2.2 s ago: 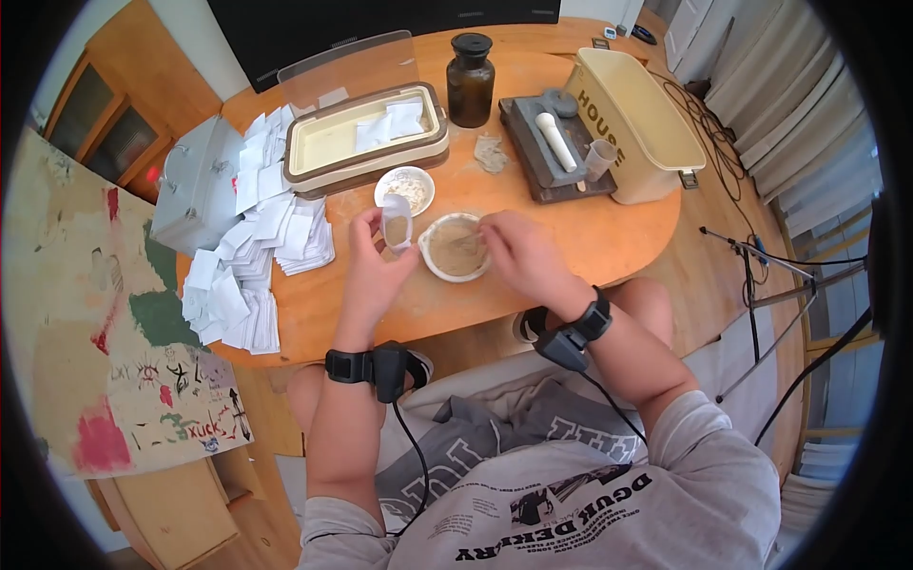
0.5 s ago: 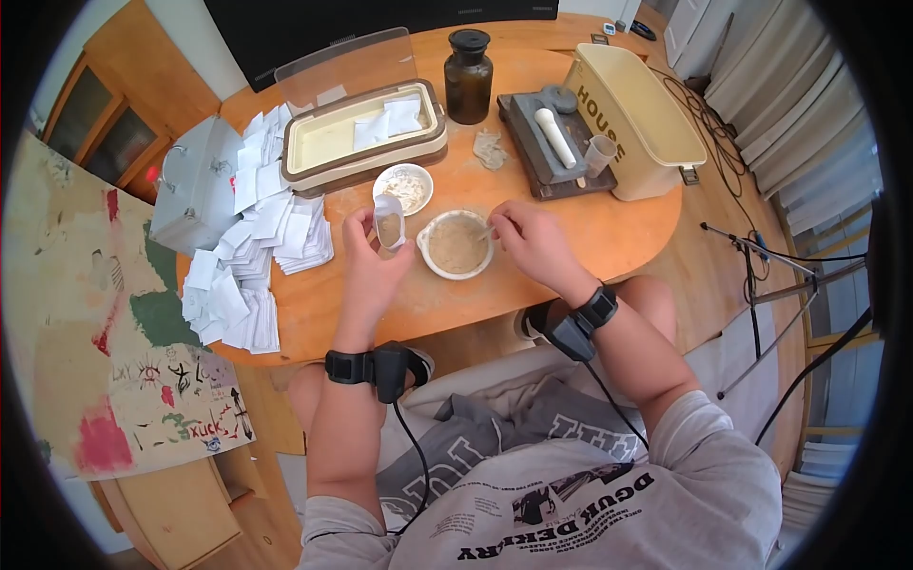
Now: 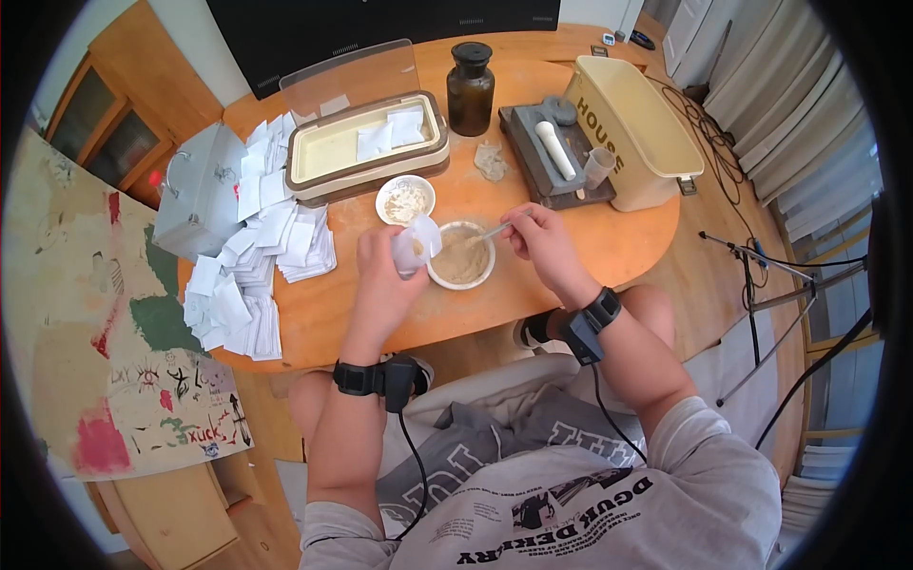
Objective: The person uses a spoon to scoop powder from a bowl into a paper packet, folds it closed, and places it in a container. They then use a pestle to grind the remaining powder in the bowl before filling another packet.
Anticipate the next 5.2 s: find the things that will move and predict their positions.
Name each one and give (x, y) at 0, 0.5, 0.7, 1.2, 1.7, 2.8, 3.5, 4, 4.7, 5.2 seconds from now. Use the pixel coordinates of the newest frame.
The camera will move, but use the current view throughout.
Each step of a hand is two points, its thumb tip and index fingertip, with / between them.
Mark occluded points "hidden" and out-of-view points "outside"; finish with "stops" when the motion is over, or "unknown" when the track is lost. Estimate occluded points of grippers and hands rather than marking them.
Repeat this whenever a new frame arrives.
metal spoon: (488, 234) (467, 223) (489, 228) (485, 248) hidden (490, 246) (495, 247) (494, 248) (478, 256) (486, 236)
white paper packet: (417, 245) (431, 245) (410, 242) (395, 231) (424, 252) (399, 249) (346, 132) (347, 143) (357, 141) (357, 141)
white paper packet: hidden hidden hidden hidden hidden hidden hidden hidden (279, 222) (319, 198)
left hand: (421, 266)/(399, 231) (431, 266)/(412, 228) (424, 258)/(395, 220) (424, 246)/(390, 225) (428, 266)/(421, 236) (389, 262)/(388, 234) (344, 143)/(338, 122) (342, 151)/(346, 136) (288, 230)/(259, 209) (328, 226)/(304, 182)
right hand: (511, 216)/(501, 222) (495, 218)/(489, 220) (513, 220)/(508, 216) (509, 229)/(514, 216) (423, 246)/(418, 223) (508, 205)/(503, 198) (514, 226)/(512, 215) (510, 225)/(505, 216) (485, 248)/(476, 241) (499, 236)/(496, 232)

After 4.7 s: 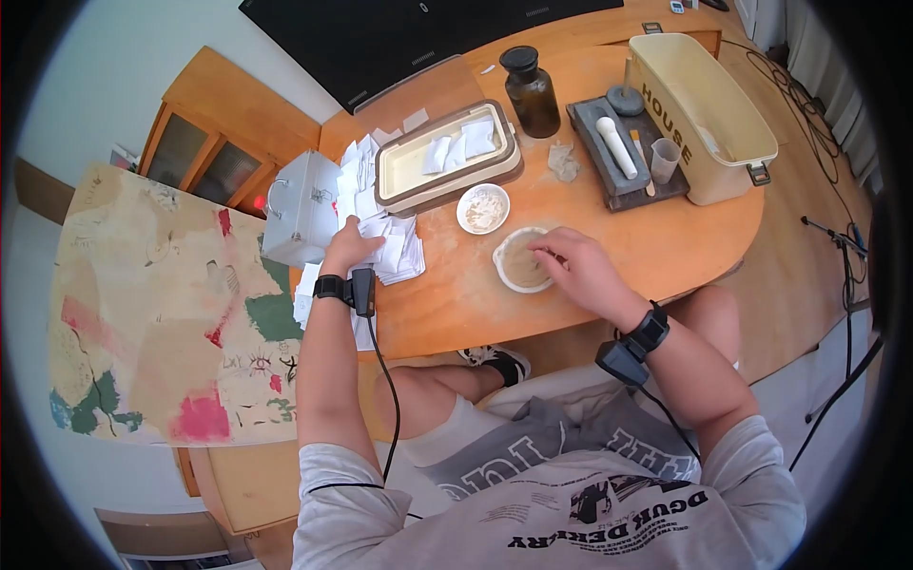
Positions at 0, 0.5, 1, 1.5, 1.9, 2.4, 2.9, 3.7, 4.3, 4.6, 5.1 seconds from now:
metal spoon: (538, 262) (544, 243) (538, 240) (548, 258) (553, 246) (525, 239) (545, 250) (532, 234) (545, 253) (555, 222) (537, 239)
white paper packet: (374, 232) (397, 216) (471, 246) (473, 253) (486, 259) (504, 259) (479, 249) (498, 255) (497, 255) (496, 255) (481, 249)
left hand: (381, 240)/(355, 222) (407, 239)/(383, 203) (477, 269)/(455, 229) (477, 277)/(457, 235) (485, 282)/(471, 241) (500, 282)/(488, 240) (484, 272)/(460, 230) (497, 278)/(480, 235) unknown
right hand: (540, 256)/(533, 249) (553, 244)/(552, 239) (551, 243)/(547, 241) (556, 240)/(556, 250) (573, 225)/(565, 235) (546, 226)/(542, 232) (554, 235)/(551, 244) (556, 226)/(551, 228) (562, 234)/(555, 243) (579, 202)/(568, 211) (553, 238)/(553, 235)

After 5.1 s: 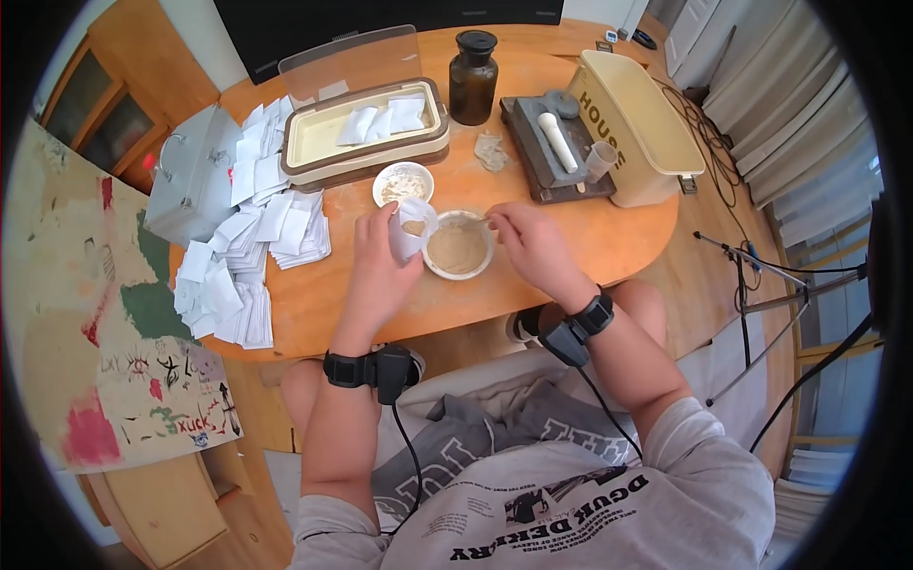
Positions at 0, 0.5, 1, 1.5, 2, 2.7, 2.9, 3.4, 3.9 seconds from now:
metal spoon: (476, 221) (459, 256) (474, 237) (501, 204) (489, 228) (494, 201) (469, 206) (475, 237) (475, 239)
white paper packet: (411, 228) (411, 229) (415, 230) (423, 234) (416, 230) (428, 234) (429, 234) (402, 222) (410, 226)
right hand: (497, 221)/(494, 218) (480, 252)/(478, 247) (490, 222)/(484, 231) (524, 188)/(513, 197) (508, 217)/(506, 217) (513, 189)/(501, 197) (500, 201)/(494, 201) (488, 226)/(484, 230) (490, 225)/(485, 234)

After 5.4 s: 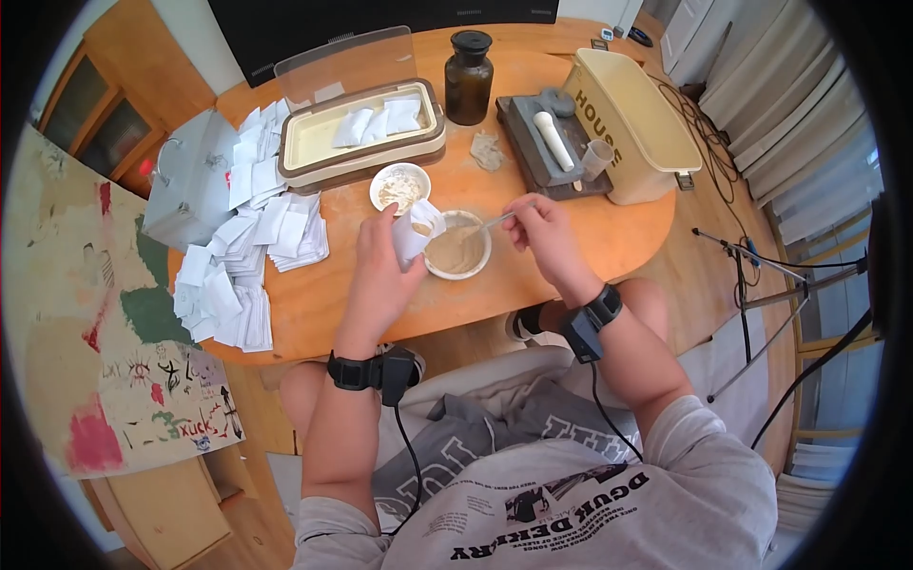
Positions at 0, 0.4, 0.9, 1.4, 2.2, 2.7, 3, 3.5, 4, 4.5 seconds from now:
metal spoon: (488, 224) (475, 211) (469, 227) (478, 228) (491, 204) (492, 218) (481, 243) (489, 221) (486, 208) (469, 242)
white paper packet: (417, 231) (423, 231) (398, 220) (403, 222) (428, 236) (407, 234) (398, 227) (418, 233) (412, 239) (409, 229)
right hand: (515, 205)/(504, 212) (502, 212)/(497, 211) (486, 231)/(484, 225) (499, 220)/(496, 222) (518, 191)/(506, 198) (514, 214)/(510, 212) (495, 228)/(491, 234) (519, 200)/(508, 209) (511, 210)/(504, 206) (486, 225)/(481, 234)

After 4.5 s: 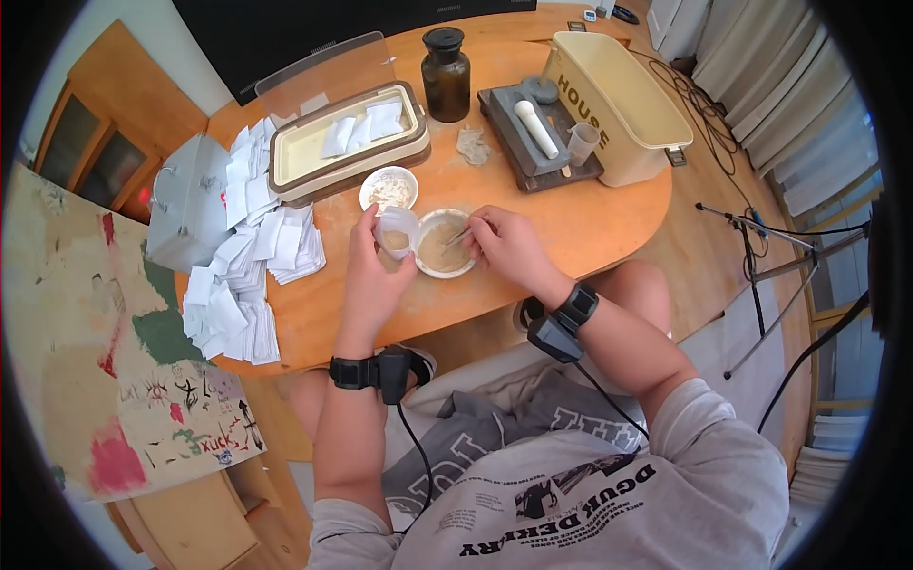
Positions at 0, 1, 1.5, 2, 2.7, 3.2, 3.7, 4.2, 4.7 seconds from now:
metal spoon: (458, 239) (469, 206) (452, 212) (465, 236) hidden hidden (472, 237) (484, 228) (478, 232)
white paper packet: (397, 232) (403, 232) (410, 231) (391, 232) (437, 251) (436, 253) (336, 183) (317, 142) (321, 138)
left hand: (409, 254)/(375, 207) (409, 254)/(383, 212) (423, 254)/(395, 218) (418, 245)/(387, 220) (438, 259)/(432, 239) (423, 251)/(425, 222) (320, 189)/(322, 164) (298, 140)/(303, 124) (269, 207)/(257, 194)
right hand: (473, 221)/(469, 231) (493, 206)/(487, 201) (483, 220)/(472, 213) (485, 230)/(483, 228) (448, 246)/(436, 222) (462, 247)/(447, 237) (491, 222)/(478, 211) (513, 206)/(502, 200) (507, 205)/(509, 188)

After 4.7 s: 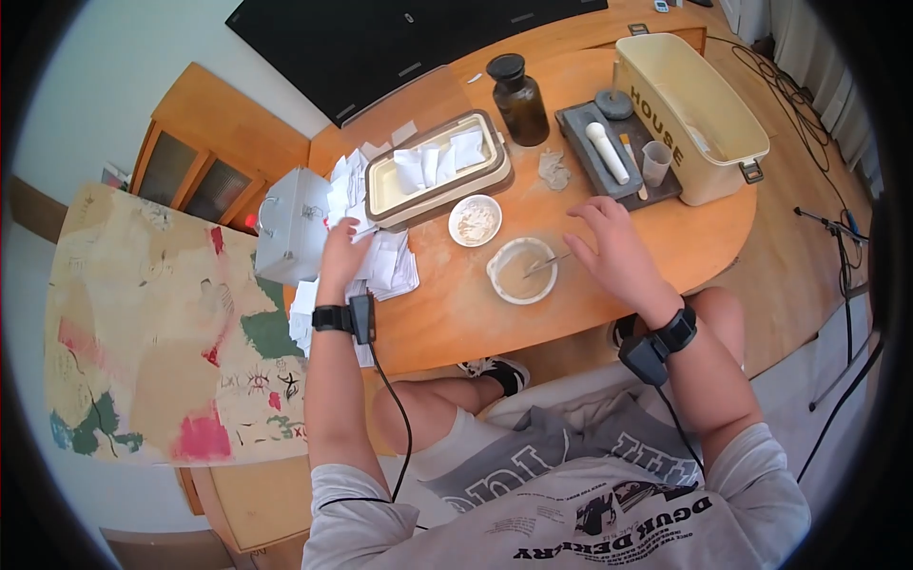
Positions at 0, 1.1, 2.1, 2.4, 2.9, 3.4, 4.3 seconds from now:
metal spoon: (545, 264) (516, 272) (538, 260) (542, 272) (549, 246) (533, 247) (550, 235)
white paper packet: (362, 232) (459, 259) (460, 262) (468, 262) (479, 265) stops
left hand: (366, 234)/(355, 222) (470, 281)/(443, 241) (469, 286)/(441, 245) (475, 287)/(449, 244) (484, 290)/(462, 245) stops
right hand: (572, 238)/(575, 220) (536, 267)/(531, 263) (553, 248)/(555, 247) (553, 254)/(550, 262) (576, 223)/(567, 233) (557, 242)/(554, 238) (574, 216)/(564, 224)

